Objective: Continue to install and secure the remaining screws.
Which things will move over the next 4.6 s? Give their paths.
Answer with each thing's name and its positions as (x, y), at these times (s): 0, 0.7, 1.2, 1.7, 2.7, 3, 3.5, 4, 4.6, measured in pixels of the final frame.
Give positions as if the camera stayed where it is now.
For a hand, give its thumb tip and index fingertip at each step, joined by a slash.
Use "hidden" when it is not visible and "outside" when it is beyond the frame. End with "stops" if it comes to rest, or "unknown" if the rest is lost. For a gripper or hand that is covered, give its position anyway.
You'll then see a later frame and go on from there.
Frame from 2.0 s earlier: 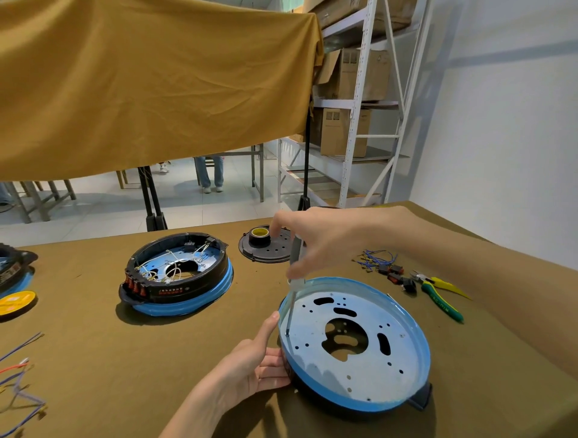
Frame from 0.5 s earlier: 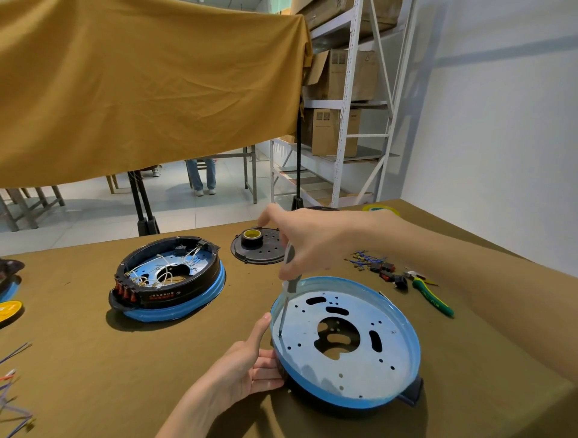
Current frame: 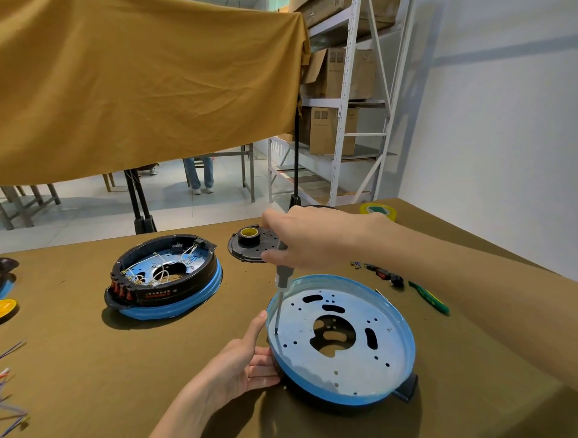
right hand: (264, 253)/(270, 227) (268, 267)/(255, 226) (274, 273)/(257, 230) (268, 272)/(246, 228) (267, 270)/(277, 253) (272, 271)/(282, 254) (275, 275)/(277, 258) (271, 274)/(276, 254) (277, 271)/(284, 256)

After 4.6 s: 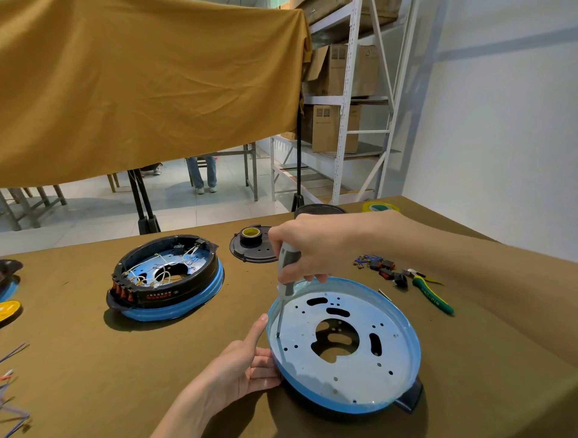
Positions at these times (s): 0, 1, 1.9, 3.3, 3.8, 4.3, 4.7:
round blue and black appliance base: (343, 346) (343, 346) (286, 290) (319, 322) (320, 327) (319, 325) (320, 320)
gray and white screwdriver: (285, 284) (285, 284) (400, 300) (405, 319) stops
small silver nut: hidden hidden (371, 299) hidden hidden hidden (318, 331)
left hand: (271, 315)/(278, 359) (270, 315)/(281, 360) (239, 274)/(235, 275) (306, 358)/(302, 320) (324, 361)/(320, 338) (317, 359)/(307, 330) (326, 357)/(316, 325)
right hand: (277, 273)/(284, 258) (272, 271)/(284, 258) (394, 296)/(403, 302) (346, 285)/(343, 291) (339, 294)/(339, 297) (320, 307)/(316, 307) (324, 335)/(320, 336)

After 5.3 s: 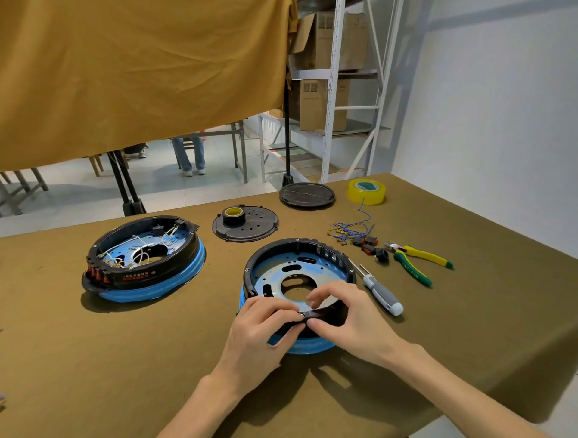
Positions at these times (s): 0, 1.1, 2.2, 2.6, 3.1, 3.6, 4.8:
round blue and black appliance base: (299, 295) (297, 268) (297, 300) (277, 297) (272, 289) (284, 291) (311, 295)
gray and white screwdriver: (377, 288) (377, 288) (377, 288) (368, 272) (381, 259) hidden (382, 280)
long metal screw: (365, 269) (365, 269) (365, 269) (365, 269) (365, 269) hidden (253, 284)
left hand: (299, 325)/(300, 313) (299, 301)/(281, 251) (251, 287)/(246, 302) (225, 276)/(231, 300) (218, 276)/(222, 297) (233, 281)/(230, 303) (251, 281)/(257, 312)
right hand: (309, 318)/(307, 304) (313, 291)/(317, 227) (355, 248)/(349, 256) (365, 273)/(363, 270) (380, 266)/(378, 267) (357, 253)/(362, 253) (263, 275)/(263, 273)

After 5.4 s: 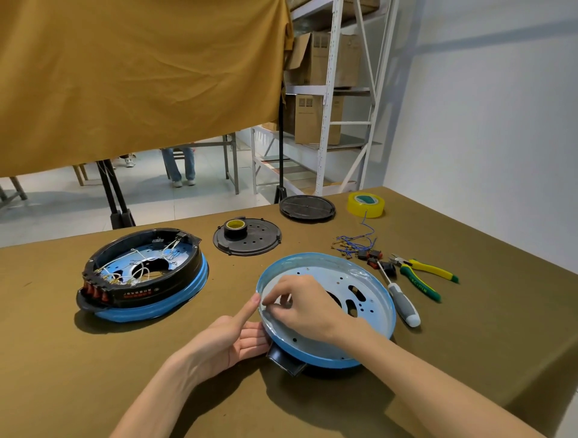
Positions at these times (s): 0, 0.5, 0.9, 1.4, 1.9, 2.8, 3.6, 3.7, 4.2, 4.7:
gray and white screwdriver: (398, 295) (398, 295) (398, 295) (398, 295) (399, 294) (345, 236) (314, 252) (314, 253) (306, 253) (303, 253)
right hand: (268, 301)/(261, 302) (259, 302)/(264, 302) (265, 300)/(260, 303) (267, 297)/(265, 302) (395, 264)/(392, 259) (344, 230)/(359, 223) (305, 234)/(320, 217) (304, 235)/(319, 217) (297, 236)/(309, 218) (294, 235)/(307, 216)

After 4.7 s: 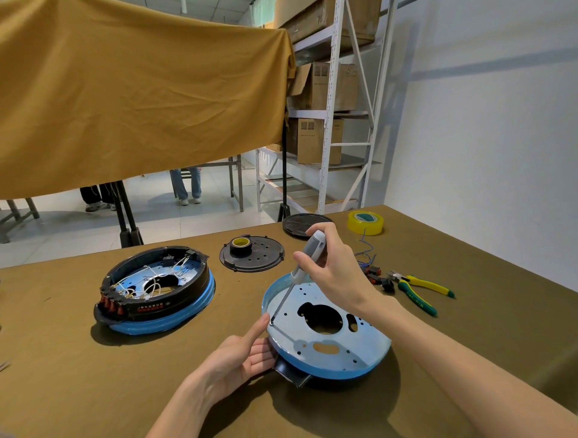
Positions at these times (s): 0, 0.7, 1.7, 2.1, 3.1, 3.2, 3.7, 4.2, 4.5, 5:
gray and white screwdriver: (303, 268) (296, 274) (294, 271) (281, 270) (292, 281) (291, 280) (282, 278) stops
long metal screw: (272, 323) (272, 324) (272, 325) (272, 326) (278, 338) stops
left hand: (274, 318)/(273, 342) (274, 319)/(272, 342) (274, 318)/(272, 341) (275, 321)/(273, 344) (275, 326)/(279, 361) stops
right hand: (294, 252)/(307, 235) (286, 264)/(295, 240) (284, 258)/(294, 235) (272, 261)/(275, 242) (268, 253)/(279, 238) (278, 264)/(276, 239) (260, 256)/(268, 236) (257, 248)/(268, 233) (262, 257)/(271, 237) (267, 257)/(273, 236)

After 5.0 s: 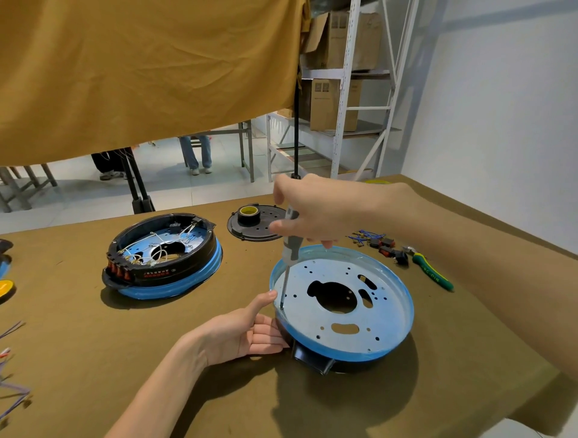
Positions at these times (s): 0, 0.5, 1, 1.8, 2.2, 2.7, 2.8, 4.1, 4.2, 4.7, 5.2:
right hand: (272, 225)/(279, 202) (270, 223)/(275, 198) (276, 232)/(274, 205) (271, 227)/(272, 199) (269, 239)/(257, 202) (270, 241)/(255, 197) (263, 231)/(266, 198) (281, 242)/(283, 221) (278, 237)/(285, 225) (279, 243)/(277, 224) (277, 244)/(279, 225)

